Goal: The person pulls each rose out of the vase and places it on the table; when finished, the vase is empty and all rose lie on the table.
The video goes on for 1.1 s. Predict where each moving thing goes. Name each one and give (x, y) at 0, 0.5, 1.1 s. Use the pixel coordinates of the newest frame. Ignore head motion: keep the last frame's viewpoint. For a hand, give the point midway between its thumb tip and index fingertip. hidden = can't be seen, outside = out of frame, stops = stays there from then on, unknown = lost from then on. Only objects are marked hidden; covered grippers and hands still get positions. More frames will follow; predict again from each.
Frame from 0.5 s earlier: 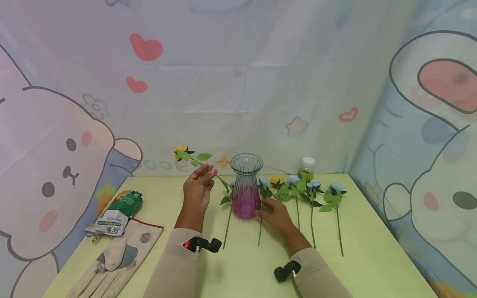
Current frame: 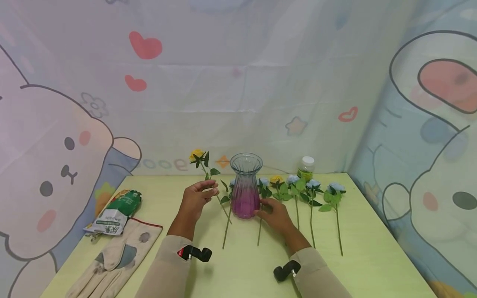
yellow rose: (212, 185) (207, 203) (211, 207)
left hand: (216, 183) (212, 199) (214, 203)

